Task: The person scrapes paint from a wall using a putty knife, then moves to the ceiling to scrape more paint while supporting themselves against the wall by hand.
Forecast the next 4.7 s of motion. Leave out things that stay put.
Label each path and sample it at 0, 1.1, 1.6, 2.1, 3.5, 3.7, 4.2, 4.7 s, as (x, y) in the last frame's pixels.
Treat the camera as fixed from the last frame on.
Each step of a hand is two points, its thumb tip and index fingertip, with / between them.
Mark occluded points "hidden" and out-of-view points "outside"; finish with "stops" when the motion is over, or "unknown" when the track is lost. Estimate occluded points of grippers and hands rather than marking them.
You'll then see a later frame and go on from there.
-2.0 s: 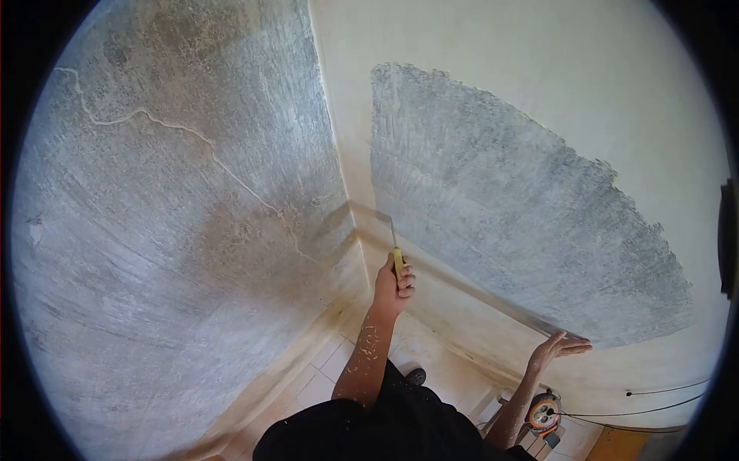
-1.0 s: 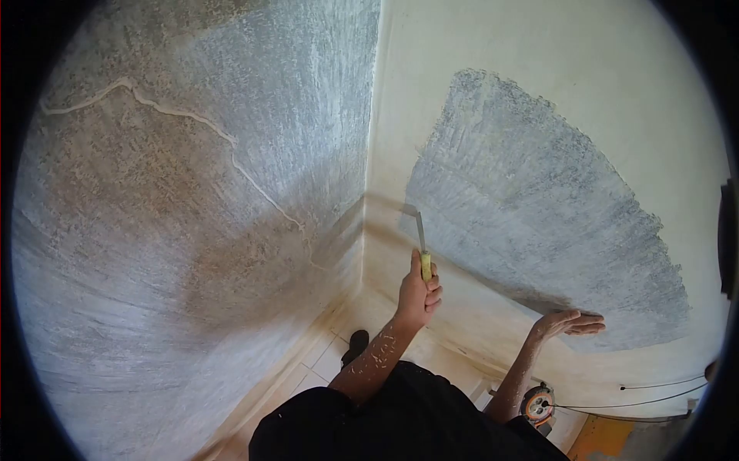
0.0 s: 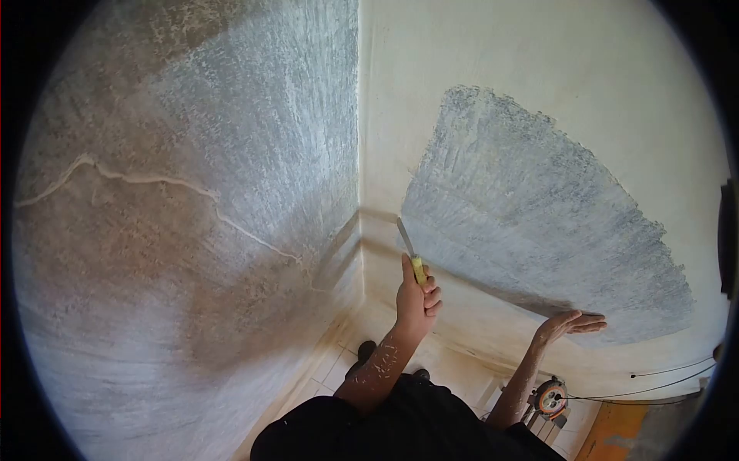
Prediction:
putty knife with yellow handle: (413, 254) (409, 216) (410, 209) (417, 184) (409, 203) (408, 210) (404, 212) (413, 210)
left hand: (405, 259)/(426, 273) (400, 221)/(409, 248) (401, 216)/(406, 250) (407, 187)/(422, 222) (396, 212)/(418, 218) (395, 218)/(416, 224) (391, 221)/(412, 224) (400, 219)/(421, 225)
right hand: (578, 311)/(603, 317) (538, 302)/(570, 315) (517, 291)/(555, 307) (516, 292)/(553, 305) (501, 292)/(548, 300) (503, 288)/(553, 303) (437, 272)/(481, 263) (434, 272)/(477, 265)

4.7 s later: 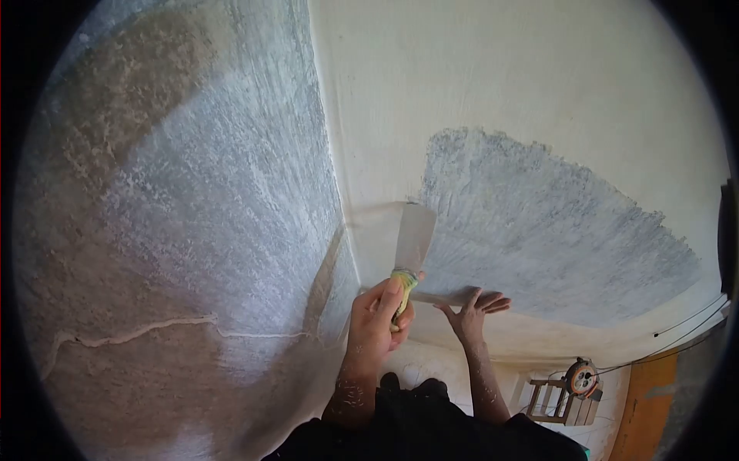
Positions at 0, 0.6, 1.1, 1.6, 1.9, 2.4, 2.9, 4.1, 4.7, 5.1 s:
putty knife with yellow handle: (406, 266) (407, 250) (402, 246) (403, 239) (398, 245) (396, 239) (398, 230) (400, 237) (409, 233) (407, 261)
left hand: (395, 281)/(418, 278) (396, 266)/(420, 263) (391, 264)/(414, 260) (390, 258)/(416, 253) (391, 262)/(416, 259) (387, 256)/(414, 254) (387, 254)/(415, 250) (391, 252)/(420, 251) (404, 251)/(428, 248) (404, 271)/(424, 267)

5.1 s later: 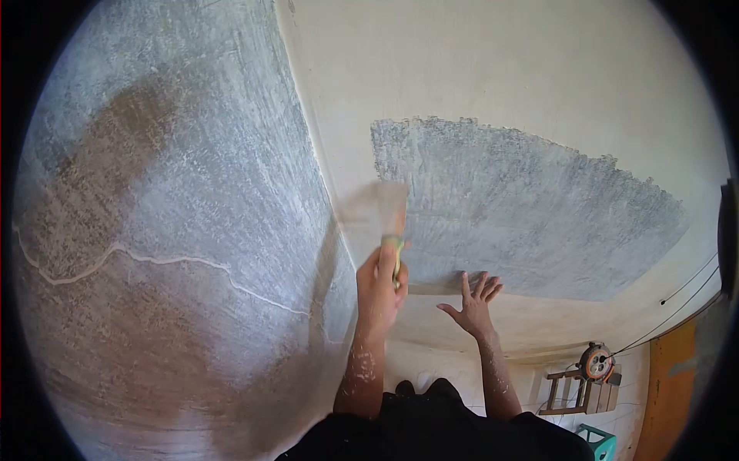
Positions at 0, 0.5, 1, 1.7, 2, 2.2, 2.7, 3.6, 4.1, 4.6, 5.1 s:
putty knife with yellow handle: (393, 234) (392, 253) (384, 243) (377, 185) (380, 182) (385, 232) (401, 315) (410, 306) (425, 313) (433, 313) (424, 306)
left hand: (389, 239)/(408, 240) (389, 256)/(407, 257) (375, 254)/(399, 258) (367, 197)/(396, 203) (370, 197)/(394, 201) (382, 237)/(394, 243) (392, 318)/(398, 328) (406, 308)/(414, 318) (419, 315)/(435, 317) (429, 317)/(441, 314) (429, 313)/(425, 307)
right hand: (440, 307)/(465, 272) (438, 301)/(465, 270) (438, 302)/(462, 272) (439, 300)/(464, 270) (438, 298)/(464, 269) (440, 299)/(461, 271) (461, 306)/(471, 286) (494, 272)/(525, 261) (504, 285)/(526, 264) (527, 282)/(540, 267) (527, 284)/(540, 267)

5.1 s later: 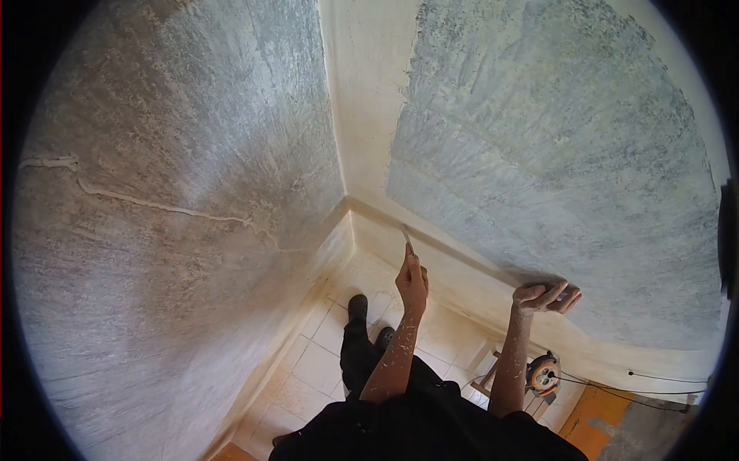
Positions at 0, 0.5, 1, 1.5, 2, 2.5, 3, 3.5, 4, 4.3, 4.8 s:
putty knife with yellow handle: (410, 245) (404, 246) (407, 248) (414, 259) (413, 256) (414, 256) (415, 255) (406, 253) (409, 257) (393, 247) (393, 247)
left hand: (413, 258)/(410, 245) (405, 249)/(401, 235) (405, 255)/(416, 250) (411, 260)/(420, 252) (409, 264)/(413, 251) (414, 263)/(416, 249) (412, 259)/(415, 247) (403, 258)/(407, 246) (407, 261)/(412, 248) (393, 252)/(404, 247) (391, 251)/(399, 244)

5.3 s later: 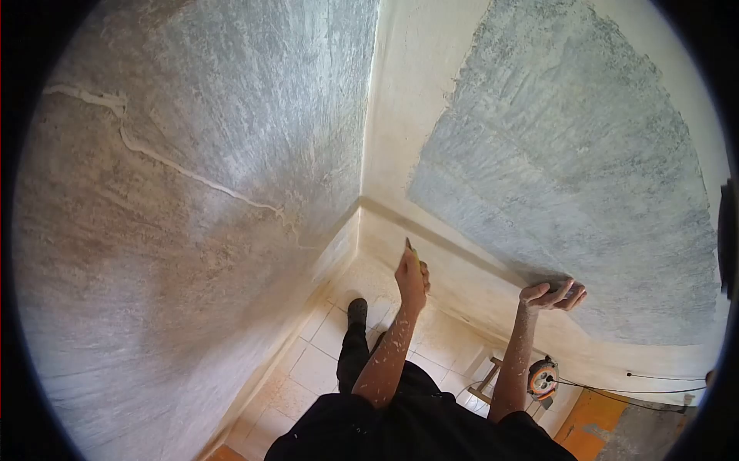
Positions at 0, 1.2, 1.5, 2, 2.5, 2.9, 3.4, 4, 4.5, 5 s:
putty knife with yellow handle: (410, 248) (391, 240) (394, 234) (388, 238) (386, 239) (393, 233) (394, 239) (402, 229) (395, 236) (396, 238)
left hand: (407, 247)/(410, 238) (387, 245)/(388, 243) (395, 233)/(395, 234) (387, 242)/(388, 244) (384, 246)/(384, 249) (391, 238)/(391, 242) (391, 242)/(392, 243) (403, 235)/(403, 234) (393, 240)/(393, 239) (392, 244)/(391, 244)

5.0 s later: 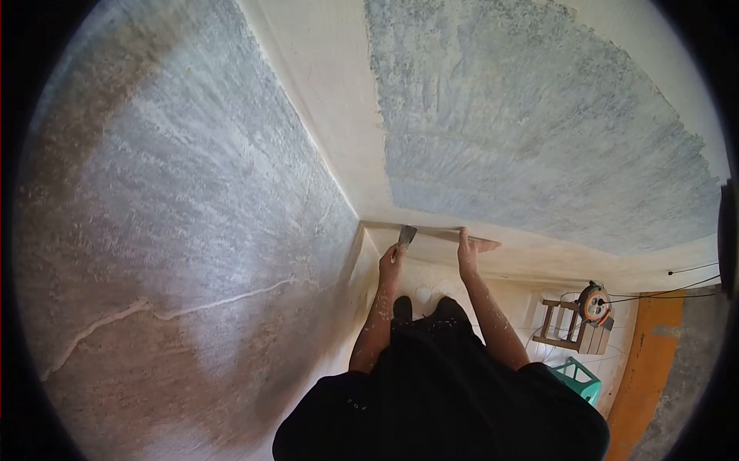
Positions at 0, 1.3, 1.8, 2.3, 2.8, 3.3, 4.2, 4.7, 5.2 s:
putty knife with yellow handle: (404, 241) (391, 238) (390, 241) (396, 241) (409, 241) (395, 242) (397, 243) (388, 241) (400, 243)
left hand: (403, 248)/(402, 247) (391, 247)/(387, 238) (390, 249)/(387, 242) (394, 250)/(391, 241) (407, 249)/(403, 241) (393, 251)/(390, 241) (396, 253)/(393, 244) (388, 248)/(384, 241) (397, 250)/(392, 242)
right hand: (455, 234)/(489, 241) (462, 226)/(494, 237) (474, 234)/(497, 245) (469, 229)/(495, 243) (474, 231)/(495, 244) (476, 231)/(494, 243) (477, 236)/(494, 243) (482, 237)/(496, 241) (493, 244)/(511, 248)

